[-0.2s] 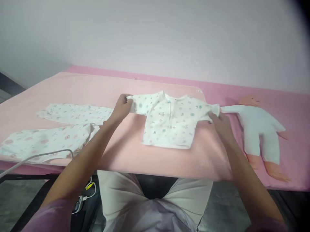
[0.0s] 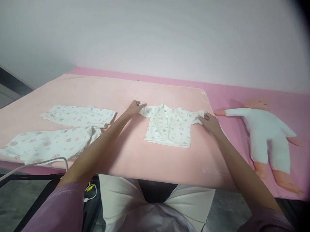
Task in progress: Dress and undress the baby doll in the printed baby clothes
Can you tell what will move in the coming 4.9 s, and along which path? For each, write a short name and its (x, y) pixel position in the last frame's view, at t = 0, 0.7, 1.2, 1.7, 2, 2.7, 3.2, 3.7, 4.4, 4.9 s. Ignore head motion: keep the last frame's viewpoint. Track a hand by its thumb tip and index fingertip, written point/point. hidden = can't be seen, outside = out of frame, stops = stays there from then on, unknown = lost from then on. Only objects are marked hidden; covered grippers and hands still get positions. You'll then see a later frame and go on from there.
left hand: (144, 106)/(141, 104) (162, 108)/(163, 105) (174, 112)/(171, 112) (179, 107)/(175, 111) (191, 110)/(192, 110) (166, 111)/(163, 111) (171, 111)/(168, 115) (153, 109)/(154, 101) (183, 108)/(181, 102) (238, 115)/(232, 111)
right hand: (198, 116)/(200, 119) (177, 133)/(178, 129) (174, 142)/(177, 141) (186, 129)/(191, 134) (213, 137)/(217, 141) (163, 129)/(169, 132) (169, 133)/(177, 138) (142, 136)/(134, 128) (238, 115)/(231, 104) unknown

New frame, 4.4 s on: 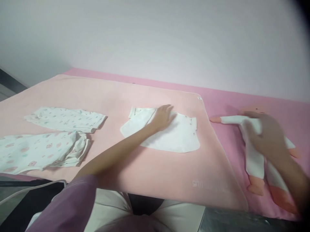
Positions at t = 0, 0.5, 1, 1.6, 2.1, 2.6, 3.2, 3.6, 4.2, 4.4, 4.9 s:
white printed baby shirt: (166, 133) (166, 133) (166, 133) (166, 133) (148, 134) (149, 131) (150, 130) (151, 131) (143, 127) (179, 136) (180, 136)
baby doll: (257, 142) (262, 140) (211, 123) (167, 132) (166, 132) (169, 129) (163, 132) (167, 129) (157, 125) (158, 129) (158, 131)
left hand: (175, 115)/(174, 108) (234, 123)/(229, 119) (190, 109)/(186, 107) (147, 118)/(146, 111) (151, 126)/(147, 125) (145, 115)/(142, 118) (143, 113)/(142, 114) (147, 109)/(149, 113) (150, 108)/(150, 104) (171, 114)/(173, 106) (186, 116)/(180, 113)

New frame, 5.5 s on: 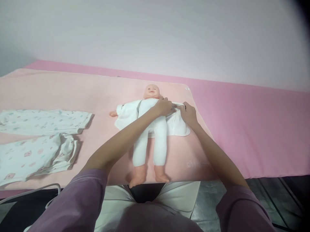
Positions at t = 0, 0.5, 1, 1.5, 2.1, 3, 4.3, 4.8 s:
white printed baby shirt: (173, 122) (169, 123) (170, 119) (171, 115) (171, 114) (148, 115) (149, 111) (150, 113)
baby doll: (153, 124) (153, 122) (153, 119) (154, 115) (153, 120) stops
left hand: (175, 109)/(174, 107) (161, 101)/(169, 100) (128, 117)/(127, 109) (129, 110)/(125, 101) (128, 108)/(128, 110) (136, 108)/(138, 104) (149, 131)/(152, 119) (144, 130)/(147, 128)
right hand: (181, 107)/(182, 110) (167, 107)/(167, 110) unknown

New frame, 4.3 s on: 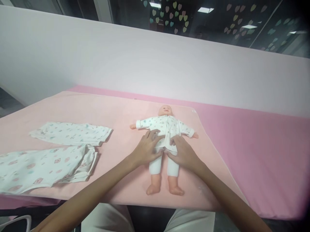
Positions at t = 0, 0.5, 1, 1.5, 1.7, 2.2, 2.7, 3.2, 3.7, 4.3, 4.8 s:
white printed baby shirt: (165, 129) (166, 131) (179, 134) (182, 137) (183, 136) (183, 135) (184, 135) (185, 134) (186, 132) (186, 140) (186, 140)
green-printed baby pants: (72, 133) (72, 133) (72, 133) (72, 133) (72, 133) (72, 133) (72, 133) (72, 133) (72, 133) (72, 133) (65, 134)
left hand: (163, 148)/(166, 136) (158, 146)/(161, 144) (145, 131)/(143, 136) (147, 120)/(145, 119) (150, 115)/(149, 117) (161, 114)/(165, 113) (179, 124)/(181, 121) (177, 115)/(180, 117) (176, 114)/(179, 116) (125, 127)/(119, 121) (106, 131)/(98, 133)
right hand: (169, 149)/(171, 146) (180, 149)/(180, 145) (191, 138)/(192, 144) (184, 130)/(185, 125) (183, 118)/(183, 121) (192, 134)/(194, 135) (191, 141)/(195, 141) (194, 140)/(201, 144) (183, 150)/(177, 149) (192, 168)/(190, 171) (168, 220)/(165, 217)

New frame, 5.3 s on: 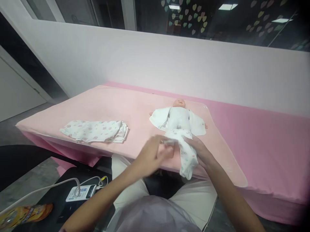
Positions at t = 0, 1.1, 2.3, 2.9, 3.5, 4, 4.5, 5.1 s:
green-printed baby pants: (185, 151) (189, 109) (195, 112) (189, 113) (189, 115) (185, 114) (189, 111) (187, 113)
right hand: (184, 137)/(179, 134) (202, 94)/(200, 86) (214, 92)/(214, 98) (195, 98)/(190, 97) (193, 102)/(188, 98) (192, 103)/(189, 99) (199, 100)/(191, 98) (192, 111)/(188, 103)

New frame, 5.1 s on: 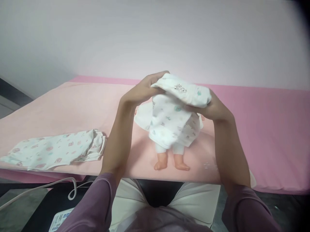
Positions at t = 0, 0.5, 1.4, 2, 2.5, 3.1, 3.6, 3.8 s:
green-printed baby pants: (178, 108) (184, 107) (188, 103) (174, 129) (166, 164) (173, 150) (176, 146) (176, 148)
left hand: (171, 91)/(167, 88) (171, 99)/(166, 89) (178, 91)/(177, 94) (171, 134)/(168, 126) (157, 166)/(157, 169) (154, 151)/(154, 142) (177, 138)/(174, 136) (171, 148)/(176, 141)
right hand: (183, 110)/(176, 96) (185, 106)/(175, 97) (199, 101)/(190, 100) (175, 127)/(175, 122) (169, 159)/(169, 156) (176, 142)/(175, 140) (185, 139)/(187, 136) (184, 137)/(186, 135)

